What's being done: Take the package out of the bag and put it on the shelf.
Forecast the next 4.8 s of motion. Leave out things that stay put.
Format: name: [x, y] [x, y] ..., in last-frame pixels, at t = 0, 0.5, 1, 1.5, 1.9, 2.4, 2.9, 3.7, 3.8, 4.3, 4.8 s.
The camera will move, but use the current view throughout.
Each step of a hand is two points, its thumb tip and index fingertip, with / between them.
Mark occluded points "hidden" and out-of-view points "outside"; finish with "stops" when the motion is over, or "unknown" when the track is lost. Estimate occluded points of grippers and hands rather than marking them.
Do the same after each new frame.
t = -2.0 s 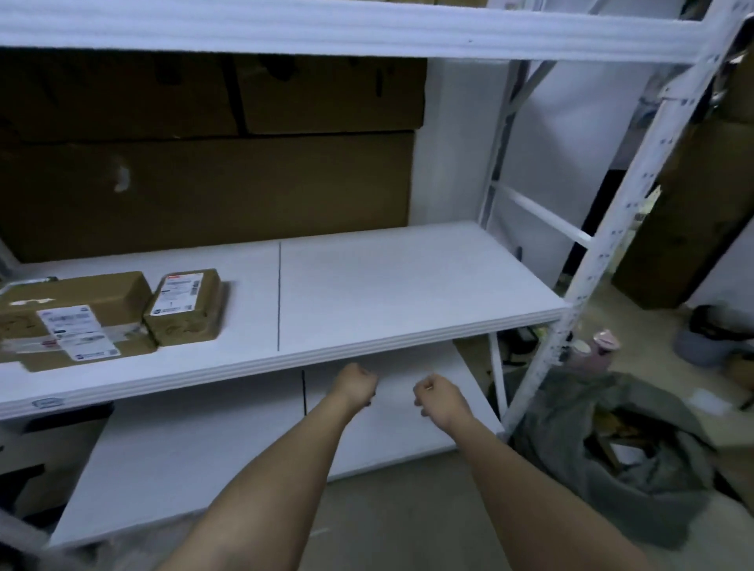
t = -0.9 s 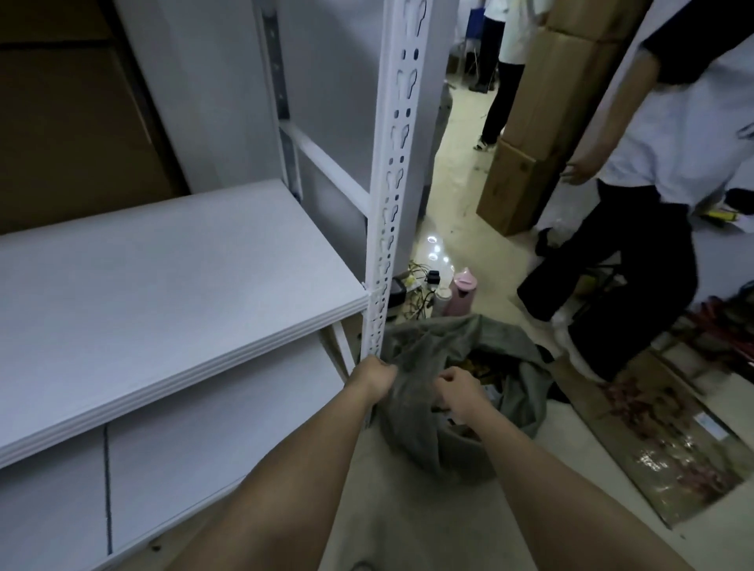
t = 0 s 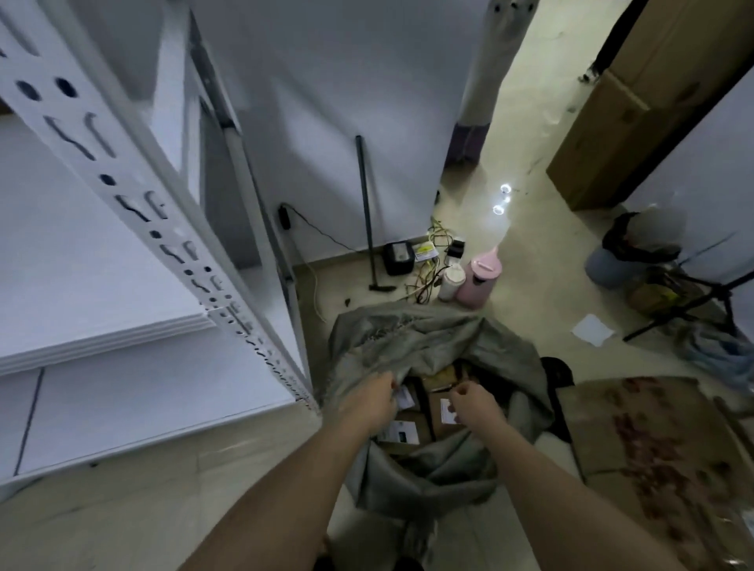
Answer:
cardboard box marked 6-3: [403, 432] [403, 432] [403, 427] [406, 430] [411, 403] [461, 397] [465, 362] [394, 474] [375, 492] outside outside
left hand: [393, 387]/[391, 384] [403, 427]/[397, 416] [402, 432]/[394, 420] [392, 421]/[379, 420] [380, 366]/[374, 388] [412, 377]/[434, 393] [411, 341]/[403, 320] [355, 476]/[338, 443] [329, 497]/[310, 456] outside outside
right hand: [451, 389]/[449, 399] [444, 417]/[441, 425] [417, 428]/[422, 424] [422, 430]/[431, 439] [438, 399]/[446, 397] [511, 404]/[515, 407] [506, 370]/[550, 365] [434, 485]/[441, 463] [402, 510]/[415, 473] outside/[141, 566] outside

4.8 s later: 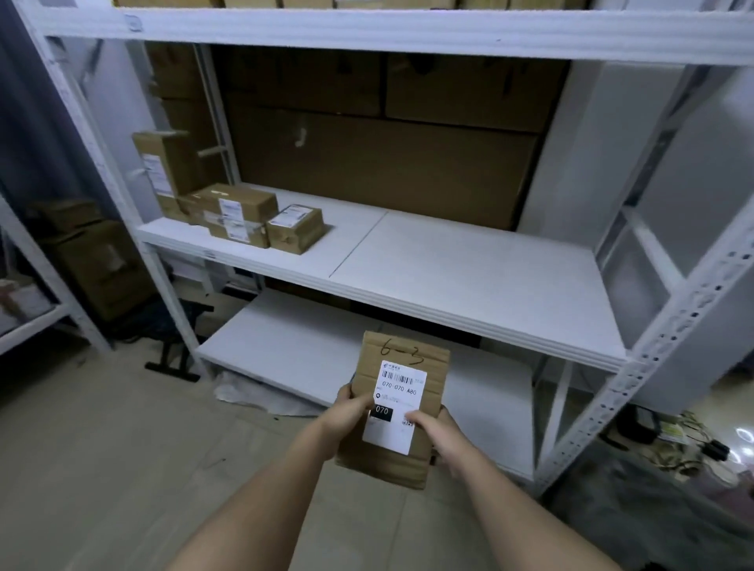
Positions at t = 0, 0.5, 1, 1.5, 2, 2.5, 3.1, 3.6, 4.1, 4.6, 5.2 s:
cardboard box marked 6-3: [395, 409] [280, 352] [215, 308] [142, 295] [161, 294] [196, 317] [205, 326] [212, 320] [221, 313] stops
left hand: [379, 396]/[365, 386] [267, 347]/[260, 342] [200, 304]/[202, 301] [127, 292]/[137, 289] [149, 295]/[156, 291] [181, 328]/[187, 316] [189, 340]/[192, 323] [196, 339]/[198, 328] [201, 333]/[207, 324] stops
right hand: [405, 416]/[405, 405] [289, 356]/[291, 355] [233, 318]/[231, 313] [156, 313]/[176, 309] [167, 316]/[196, 309] [196, 336]/[216, 328] [204, 345]/[220, 334] [212, 338]/[227, 331] [223, 329]/[238, 323] stops

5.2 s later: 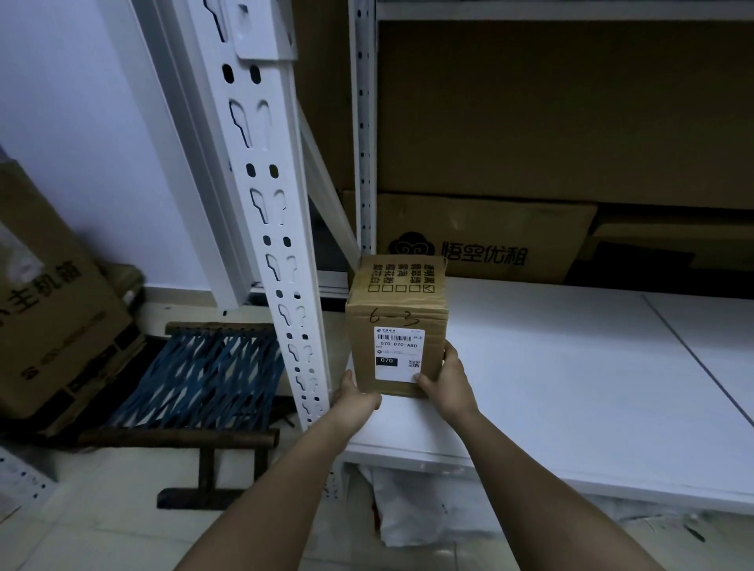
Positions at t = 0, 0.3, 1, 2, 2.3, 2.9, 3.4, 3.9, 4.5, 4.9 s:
left hand: [375, 400]/[351, 366] [391, 408]/[378, 400] [570, 85]/[519, 175] unknown
right hand: [414, 376]/[438, 343] [425, 390]/[453, 369] outside/[741, 167] unknown

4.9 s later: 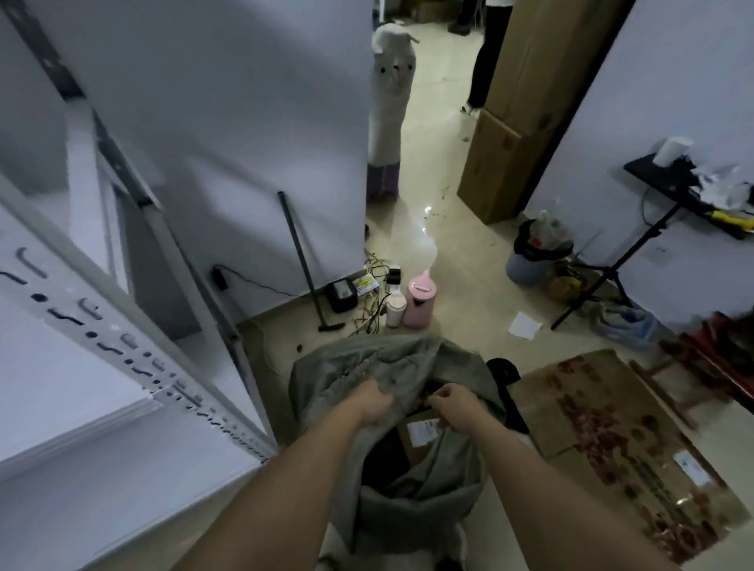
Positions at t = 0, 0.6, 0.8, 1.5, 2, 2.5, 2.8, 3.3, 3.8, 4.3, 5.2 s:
small yellow-taped box marked 6-2: hidden hidden hidden [403, 406] [403, 406] [403, 406] [400, 406] [395, 405] [409, 397] [434, 380] outside
left hand: [392, 394]/[388, 400] [399, 434]/[396, 418] [394, 446]/[394, 434] [343, 418]/[348, 388] [350, 408]/[352, 386] [364, 404]/[361, 383] [372, 414]/[372, 391] [398, 413]/[377, 377] [413, 385]/[378, 401] [429, 367]/[416, 402] outside
right hand: [430, 397]/[431, 405] [429, 400]/[433, 403] [413, 405]/[415, 399] [393, 376]/[393, 371] [382, 361]/[374, 343] [396, 390]/[392, 376] [410, 411]/[391, 381] [397, 411]/[382, 376] [426, 379]/[447, 384] [432, 362]/[441, 379] [418, 497]/[388, 528]

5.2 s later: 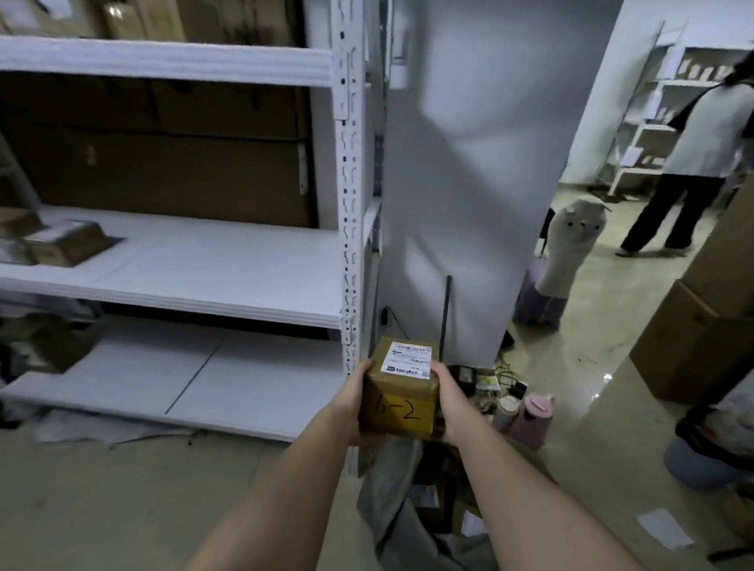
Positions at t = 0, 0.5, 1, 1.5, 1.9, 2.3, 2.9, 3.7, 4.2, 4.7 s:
small yellow-taped box marked 6-2: [401, 386] [177, 376] [21, 350] [16, 286] [20, 259] [22, 252] [57, 249] [88, 236] stops
left hand: [380, 357]/[401, 389] [158, 350]/[173, 384] outside/[11, 352] outside/[0, 292] outside/[6, 266] outside/[8, 258] [25, 245]/[42, 259] [46, 241]/[58, 251] [50, 246]/[58, 255] [42, 245]/[48, 252]
right hand: [428, 361]/[409, 380] [233, 340]/[219, 366] [75, 313]/[87, 338] [62, 272]/[49, 292] [47, 249]/[52, 264] [50, 245]/[57, 262] [73, 255]/[92, 261] [100, 239]/[118, 247] stops

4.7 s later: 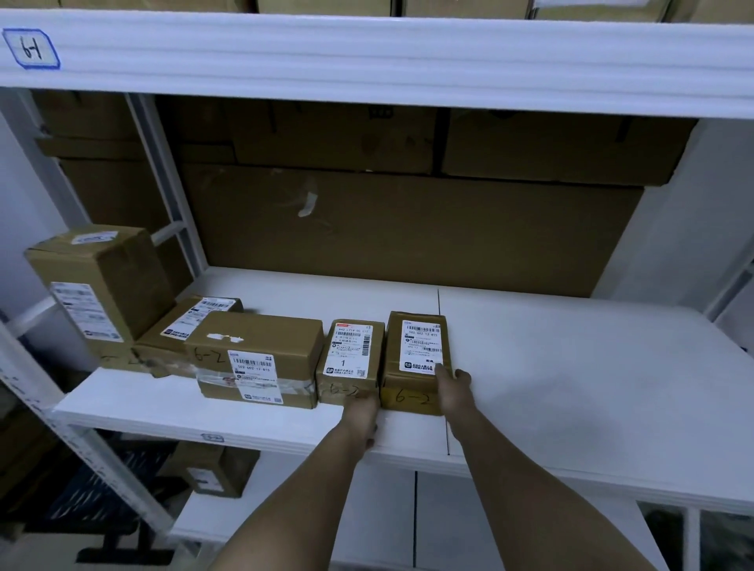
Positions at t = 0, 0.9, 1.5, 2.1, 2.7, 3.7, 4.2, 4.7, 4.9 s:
left hand: [375, 392]/[377, 401] outside outside outside outside outside outside outside outside/[740, 553]
right hand: [439, 364]/[454, 371] outside outside outside outside outside outside outside outside

